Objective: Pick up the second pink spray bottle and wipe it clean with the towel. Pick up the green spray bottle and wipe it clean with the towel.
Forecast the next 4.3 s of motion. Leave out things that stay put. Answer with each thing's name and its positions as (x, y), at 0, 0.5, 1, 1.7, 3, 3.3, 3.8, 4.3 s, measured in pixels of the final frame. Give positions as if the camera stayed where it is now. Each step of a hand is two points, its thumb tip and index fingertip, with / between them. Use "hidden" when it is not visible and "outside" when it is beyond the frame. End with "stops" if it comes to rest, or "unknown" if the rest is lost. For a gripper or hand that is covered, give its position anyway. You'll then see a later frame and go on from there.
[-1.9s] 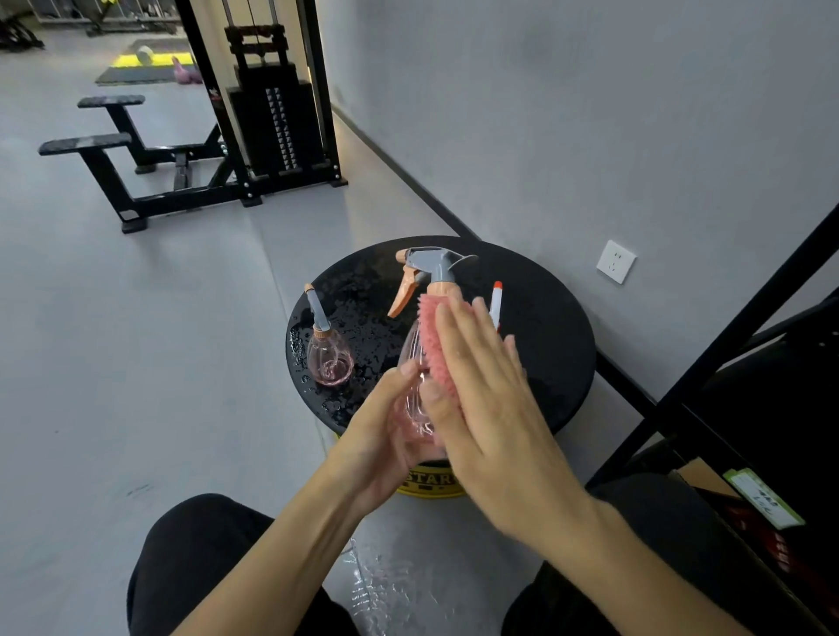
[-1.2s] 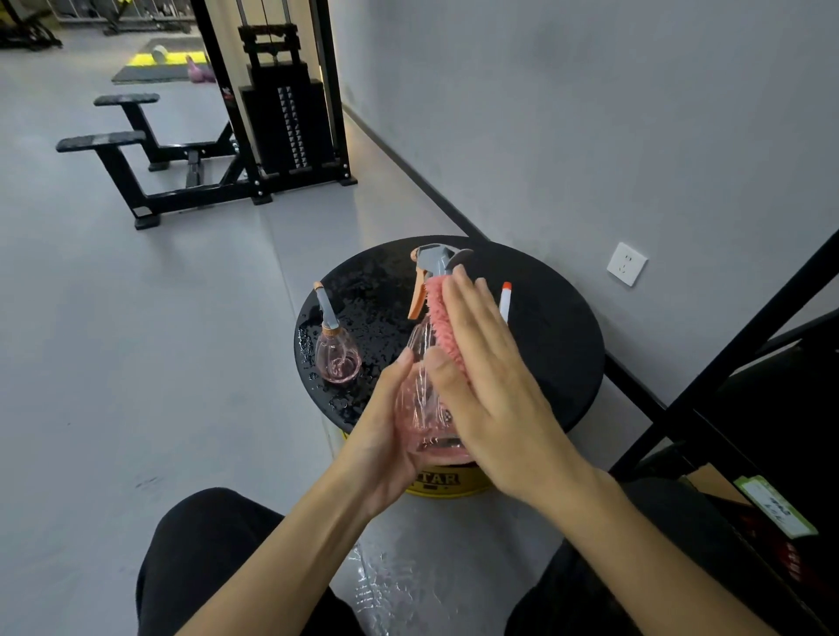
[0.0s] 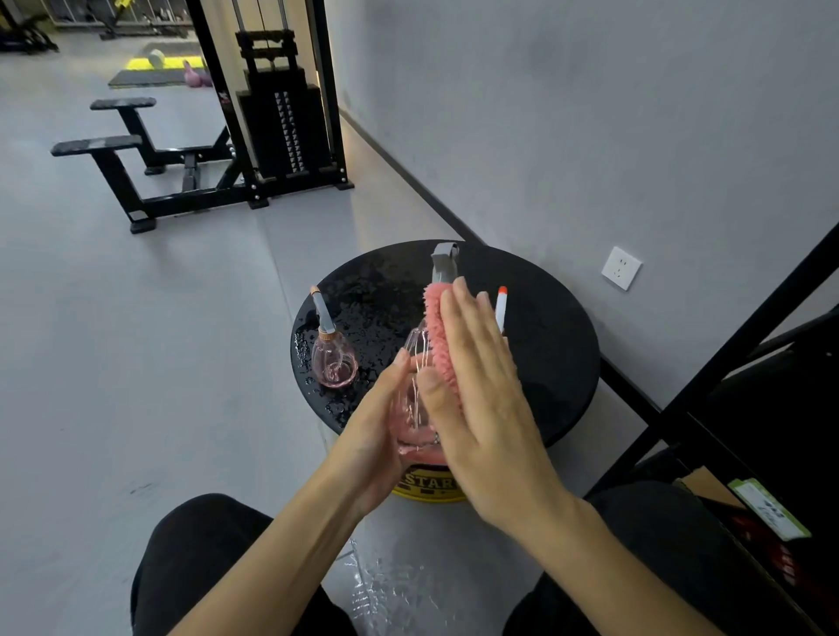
pink spray bottle: (425, 366) (423, 365) (427, 370) (421, 371) (395, 347) (393, 346) (393, 342) (387, 343)
pink towel: (439, 334) (438, 335) (443, 334) (432, 357) (462, 404) (464, 408) (468, 405) (488, 403)
left hand: (410, 359)/(461, 365) (413, 357)/(466, 360) (421, 357)/(463, 357) (417, 352)/(453, 350) (410, 372)/(387, 341) (406, 369)/(386, 339) (405, 368)/(374, 332) (452, 356)/(428, 323)
right hand: (426, 362)/(447, 282) (429, 361)/(446, 286) (432, 355)/(448, 284) (413, 378)/(431, 304) (471, 390)/(455, 359) (473, 393)/(459, 366) (477, 389)/(464, 362) (498, 386)/(486, 361)

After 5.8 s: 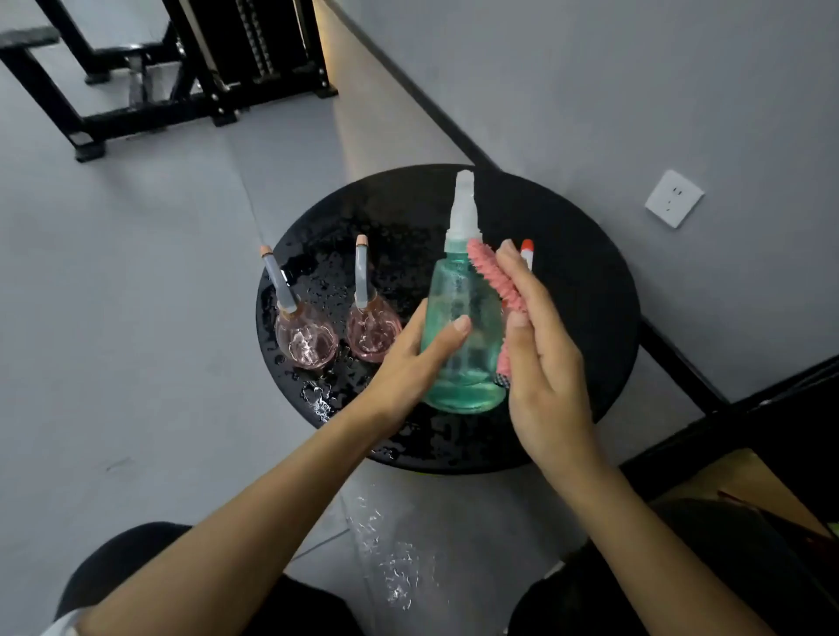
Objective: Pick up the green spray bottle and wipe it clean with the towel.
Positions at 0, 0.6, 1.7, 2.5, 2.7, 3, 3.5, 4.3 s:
green spray bottle: (464, 312) (430, 366) (408, 419) (391, 374) (407, 387) (384, 372) (379, 389) (424, 433)
pink towel: (502, 296) (447, 284) (429, 354) (406, 543) (428, 398) (400, 507) (400, 509) (455, 449)
left hand: (477, 316)/(478, 296) (412, 324)/(487, 286) (461, 384)/(506, 357) (373, 338)/(490, 355) (390, 342)/(475, 314) (369, 347)/(472, 342) (362, 363)/(461, 333) (420, 390)/(503, 374)
right hand: (512, 308)/(500, 248) (448, 365)/(418, 231) (379, 434)/(453, 227) outside/(408, 400) (365, 474)/(447, 215) (329, 619)/(395, 366) (332, 623)/(400, 372) (390, 510)/(469, 259)

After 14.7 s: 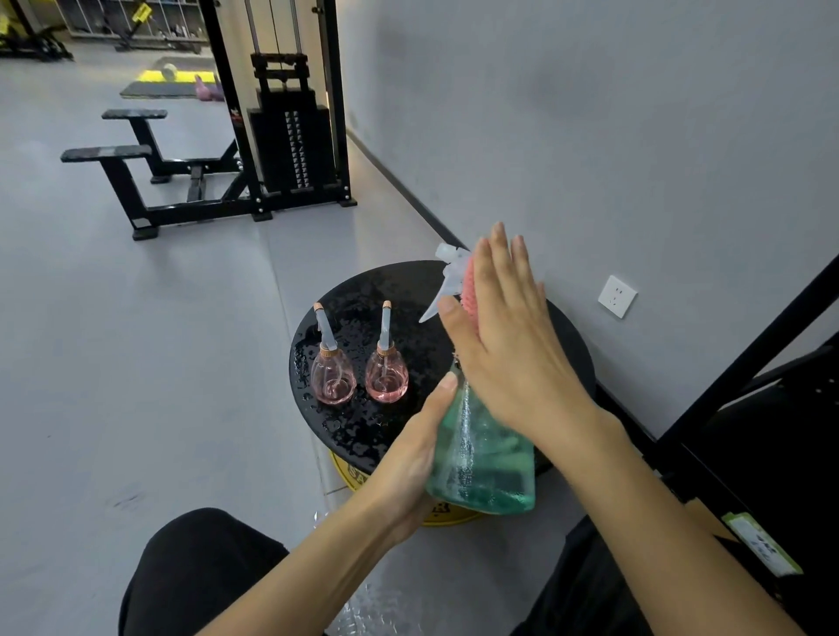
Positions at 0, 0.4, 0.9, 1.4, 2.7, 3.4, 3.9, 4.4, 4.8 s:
green spray bottle: (475, 413) (473, 418) (469, 424) (468, 423) (479, 417) (451, 412) (449, 413) (471, 426) (471, 428)
pink towel: (471, 291) (458, 295) (485, 292) (477, 284) (466, 313) (449, 316) (462, 312) (453, 320) (455, 309)
left hand: (457, 377)/(511, 382) (458, 383)/(514, 387) (453, 372)/(494, 379) (441, 373)/(495, 372) (494, 482)/(502, 426) (481, 468)/(490, 420) (488, 473)/(490, 411) (495, 484)/(500, 426) (495, 482)/(497, 422)
right hand: (446, 294)/(488, 228) (430, 295)/(468, 228) (418, 313)/(427, 245) (417, 332)/(405, 267) (432, 310)/(471, 239) (429, 340)/(455, 260) (402, 378)/(432, 280) (418, 347)/(432, 268) (419, 350)/(421, 274)

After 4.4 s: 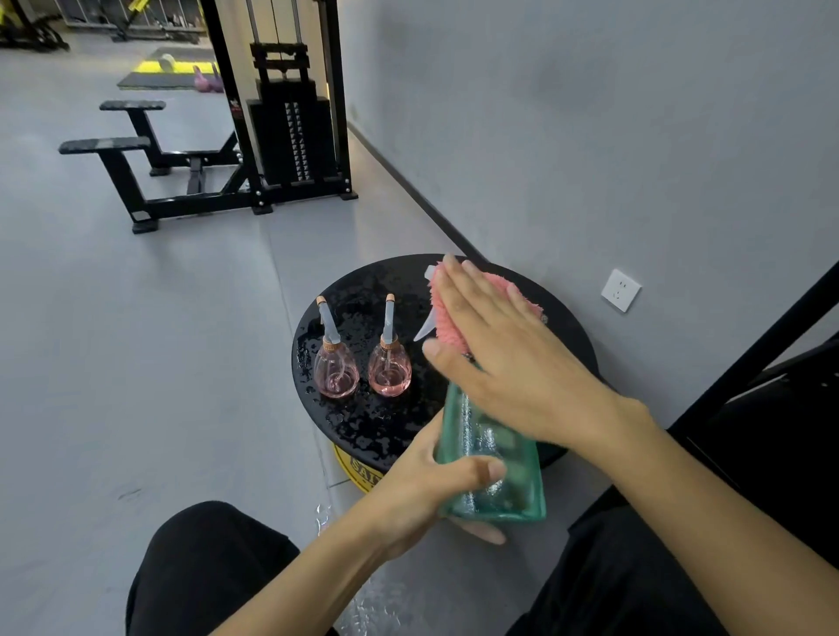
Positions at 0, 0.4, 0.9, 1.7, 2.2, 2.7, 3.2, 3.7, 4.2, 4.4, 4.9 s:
green spray bottle: (480, 420) (480, 422) (490, 414) (477, 404) (487, 410) (478, 410) (470, 399) (471, 392) (459, 385) (459, 383) (448, 368)
pink towel: (461, 312) (464, 301) (452, 299) (469, 311) (457, 300) (450, 303) (474, 307) (476, 300) (487, 306) (489, 309) (497, 350)
left hand: (505, 478)/(508, 419) (505, 476)/(505, 416) (511, 478)/(511, 417) (501, 482)/(502, 418) (509, 487)/(508, 420) (499, 474)/(499, 407) (495, 472)/(495, 406) (495, 474)/(490, 403) (480, 460)/(475, 392) (480, 460)/(476, 390) (464, 448)/(460, 383)
right hand: (427, 339)/(440, 259) (428, 342)/(429, 265) (432, 317)/(436, 249) (449, 333)/(470, 255) (430, 313)/(454, 245) (423, 318)/(431, 249) (451, 343)/(456, 263) (463, 315)/(478, 252) (470, 350)/(454, 292) (465, 367)/(458, 298) (506, 351)/(483, 315)

